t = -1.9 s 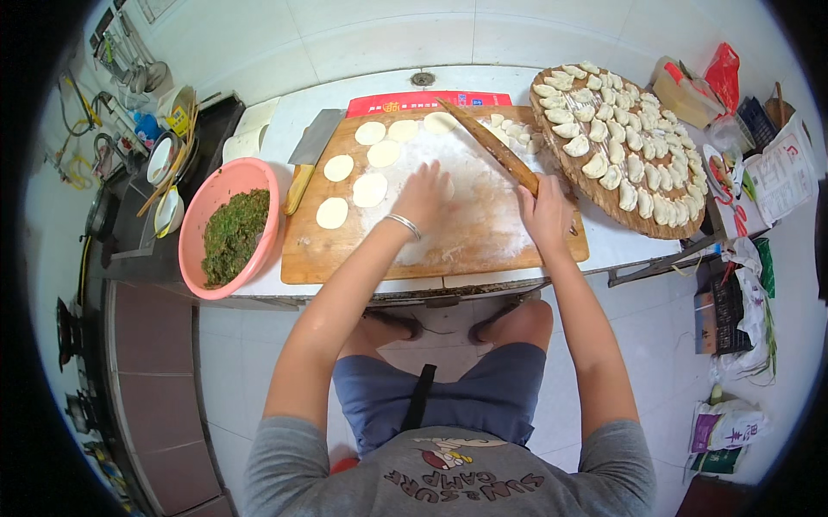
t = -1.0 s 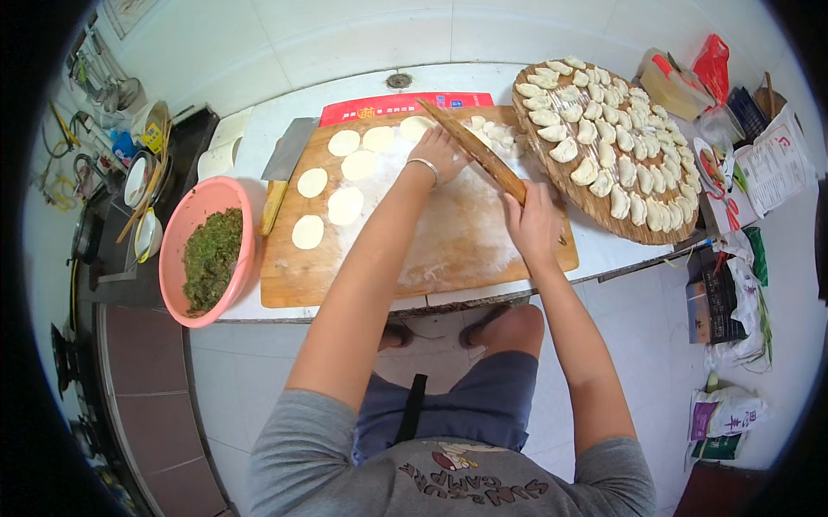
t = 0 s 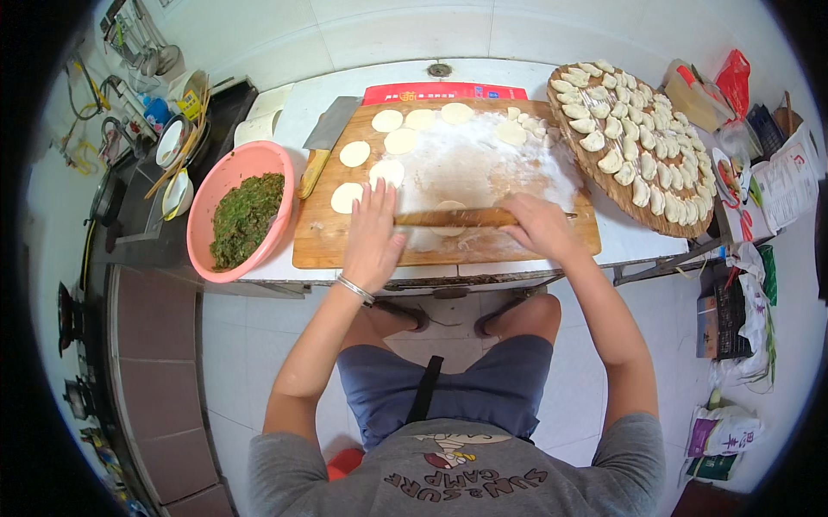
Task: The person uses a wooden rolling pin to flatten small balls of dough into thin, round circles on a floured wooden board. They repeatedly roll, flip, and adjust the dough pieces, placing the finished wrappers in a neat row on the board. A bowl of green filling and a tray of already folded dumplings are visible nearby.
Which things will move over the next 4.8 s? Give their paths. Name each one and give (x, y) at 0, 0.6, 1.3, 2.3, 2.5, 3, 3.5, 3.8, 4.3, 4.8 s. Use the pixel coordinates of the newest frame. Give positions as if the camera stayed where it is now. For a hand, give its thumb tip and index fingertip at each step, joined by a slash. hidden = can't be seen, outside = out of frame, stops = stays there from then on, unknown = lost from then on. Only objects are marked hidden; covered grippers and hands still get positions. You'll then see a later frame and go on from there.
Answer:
wooden rolling pin: (463, 217) (453, 217) (458, 209) (467, 181) (466, 221) (458, 227) (455, 215) (466, 168) (473, 188) (467, 233)
left hand: (410, 232)/(393, 189) (408, 236)/(390, 199) (439, 235)/(444, 210) (453, 264)/(442, 212) (423, 256)/(409, 206) (416, 249)/(405, 206) (460, 276)/(454, 232) (472, 269)/(461, 224) (447, 247)/(429, 201) (424, 266)/(409, 219)
right hand: (502, 228)/(503, 206) (473, 209)/(465, 177) (486, 220)/(488, 200) (508, 199)/(516, 189) (498, 233)/(505, 211) (478, 231)/(474, 190) (487, 227)/(486, 202) (505, 197)/(510, 179) (517, 211)/(521, 192) (496, 246)/(495, 221)

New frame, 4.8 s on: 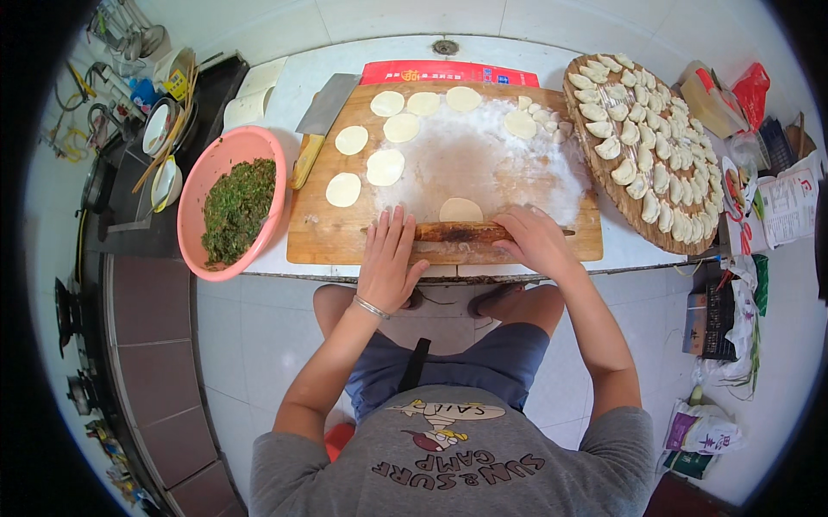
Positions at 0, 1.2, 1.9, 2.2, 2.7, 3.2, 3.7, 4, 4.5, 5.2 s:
wooden rolling pin: (468, 231) (469, 214) (500, 188) (502, 179) (509, 171) (508, 155) (505, 159) stops
round dough wrapper: (461, 215) (461, 215) (465, 223) (455, 223) (423, 223) (366, 224) (366, 231) stops
round dough wrapper: (343, 190) (343, 190) (343, 190) (343, 190) (343, 190) (343, 190) (345, 183) (346, 179) (347, 171) (349, 159)
round dough wrapper: (351, 140) (351, 140) (351, 140) (351, 140) (351, 140) (351, 140) (358, 135) (367, 128) stops
left hand: (423, 262)/(409, 215) (440, 279)/(434, 232) (468, 266)/(463, 216) (479, 265)/(483, 219) (457, 251)/(450, 207) (391, 218)/(358, 191) (388, 161)/(359, 143) (396, 176)/(362, 157) (374, 178)/(352, 156) (359, 168)/(347, 147)
right hand: (497, 246)/(498, 220) (510, 239)/(513, 214) (535, 223)/(542, 203) (538, 219)/(545, 201) (541, 211)/(548, 195) (537, 196)/(549, 181) stops

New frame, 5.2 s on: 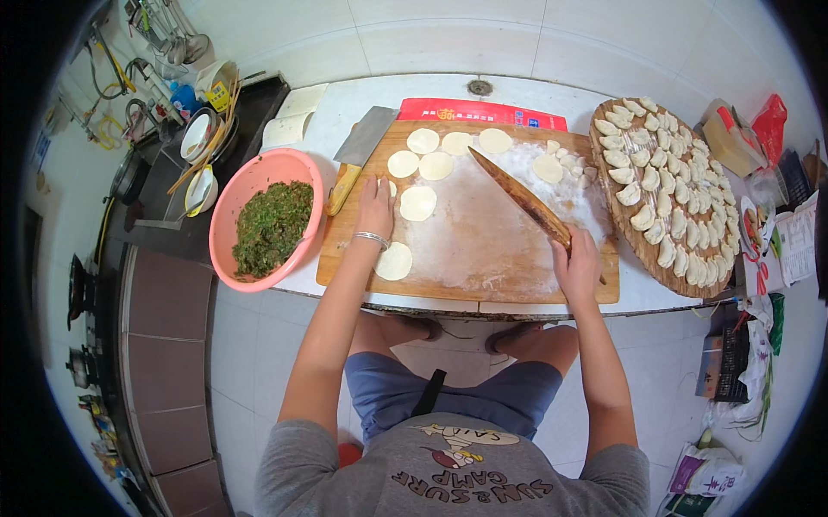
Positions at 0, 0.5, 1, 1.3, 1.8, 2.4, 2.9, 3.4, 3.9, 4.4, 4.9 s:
wooden rolling pin: (528, 202) (529, 202) (531, 205) (537, 201) (566, 190) (567, 191) (571, 189) (592, 187) (581, 182) (558, 183) (550, 188)
round dough wrapper: (393, 261) (391, 248) (376, 237) stops
round dough wrapper: (547, 169) (547, 169) (547, 169) (547, 169) (531, 168) (521, 179) (494, 165) (476, 174) stops
small dough piece: hidden hidden hidden hidden hidden hidden hidden hidden (489, 236) (485, 244) (481, 253)
left hand: (393, 200)/(384, 179) (415, 252)/(394, 217) (427, 240)/(412, 204) (442, 234)/(424, 200) (533, 205)/(534, 174) (534, 214)/(538, 184) (513, 189)/(514, 159) (541, 159)/(551, 150) (486, 241)/(484, 231) (488, 263)/(481, 248) (519, 242)/(496, 203)
right hand: (557, 242)/(568, 228) (557, 242)/(568, 228) (557, 242)/(568, 228) (560, 242)/(573, 227) (578, 239)/(596, 228) (583, 244)/(599, 231) (585, 244)/(602, 232) (595, 246)/(613, 236) (590, 239)/(607, 228) (575, 236)/(591, 221) (570, 236)/(586, 220)

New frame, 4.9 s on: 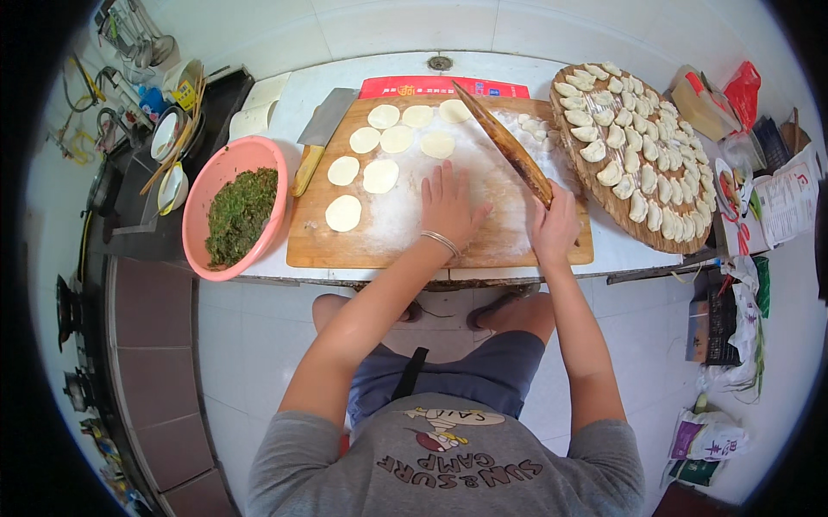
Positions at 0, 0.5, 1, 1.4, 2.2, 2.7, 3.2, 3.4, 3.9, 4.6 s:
wooden rolling pin: (512, 151) (507, 154) (449, 225) (449, 227) (466, 200) (494, 176) (502, 173) (501, 174) (474, 231) (470, 234)
small dough piece: (448, 222) (445, 230) (445, 230) (445, 230) (458, 222) (463, 220) (447, 213) (455, 216) (468, 233) (468, 233)
left hand: (486, 208)/(459, 171) (441, 178)/(438, 159) (413, 215)/(394, 184) (417, 214)/(401, 184) (460, 244)/(461, 214) (470, 224)/(457, 213) (453, 207)/(442, 189) (471, 239)/(453, 196) (435, 231)/(418, 189) (429, 245)/(412, 203)
right hand: (537, 198)/(552, 181) (530, 198)/(544, 181) (476, 220)/(476, 195) (477, 215)/(477, 185) (495, 221)/(504, 208) (522, 209)/(527, 207) (529, 208)/(534, 206) (529, 207)/(535, 204) (502, 239)/(512, 217) (499, 231)/(499, 195)

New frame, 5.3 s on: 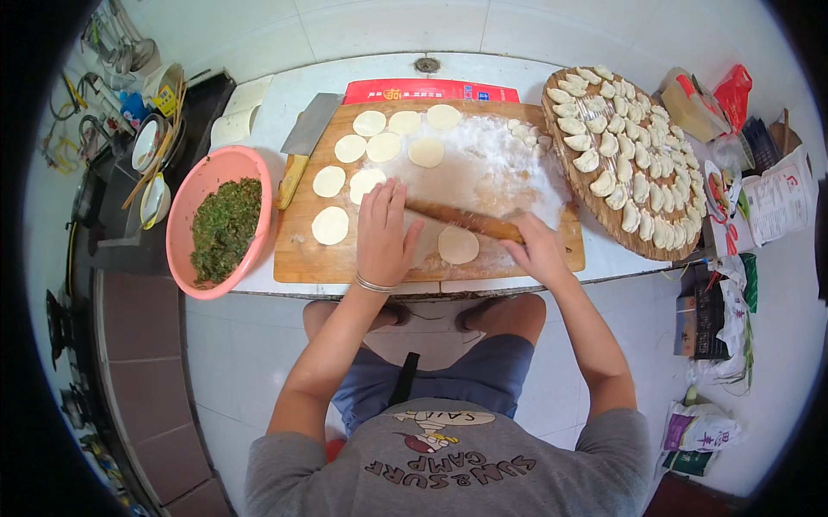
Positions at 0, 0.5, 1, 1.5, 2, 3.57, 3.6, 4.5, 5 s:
wooden rolling pin: (463, 218) (495, 184) (477, 207) (454, 236) (478, 186) (457, 239) (460, 235) (496, 186) (483, 212)
left hand: (420, 227)/(410, 189) (457, 238)/(456, 229) (415, 231)/(407, 207) (416, 246)/(402, 207) (442, 229)/(438, 196) (417, 252)/(407, 213) (417, 243)/(406, 204) (452, 238)/(448, 232) (421, 239)/(418, 213)
right hand: (502, 243)/(511, 224) (527, 223)/(536, 213) (515, 235)/(525, 218) (482, 238)/(483, 196) (510, 222)/(521, 208) (489, 260)/(490, 220) (490, 254)/(491, 218) (523, 224)/(536, 211) (517, 239)/(527, 222)

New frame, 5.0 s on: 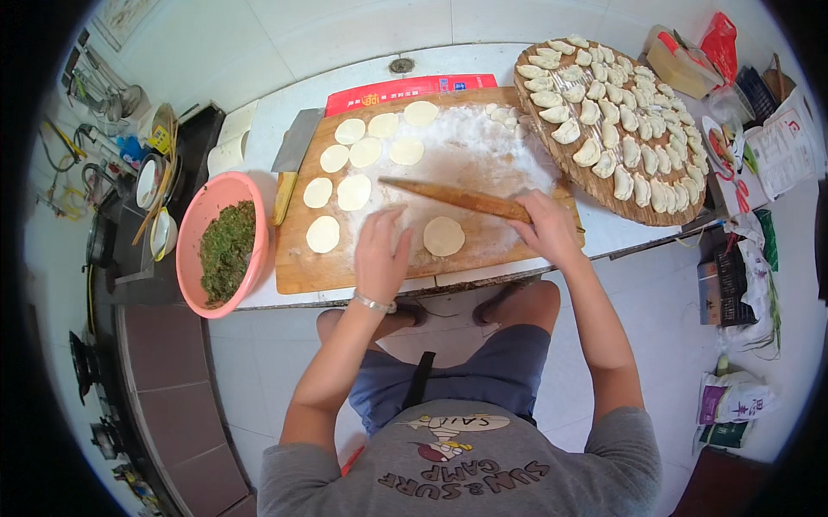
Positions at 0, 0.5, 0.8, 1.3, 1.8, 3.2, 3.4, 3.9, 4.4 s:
wooden rolling pin: (471, 200) (450, 227) (452, 224) (487, 172) (478, 171) (486, 167) (483, 169) (450, 243) (450, 235)
left hand: (410, 236)/(403, 211) (408, 232)/(396, 196) (413, 236)/(394, 198) (443, 227)/(439, 208) (430, 219)/(425, 214) (438, 222)/(431, 208) (438, 224)/(431, 214) (401, 242)/(386, 208) (408, 243)/(395, 203)
right hand: (510, 223)/(517, 205) (481, 229)/(477, 188) (484, 234)/(484, 208) (523, 207)/(533, 194) (516, 207)/(527, 194) (519, 205)/(530, 191) (518, 208)/(529, 195) (478, 249)/(483, 227) (477, 247)/(478, 220)

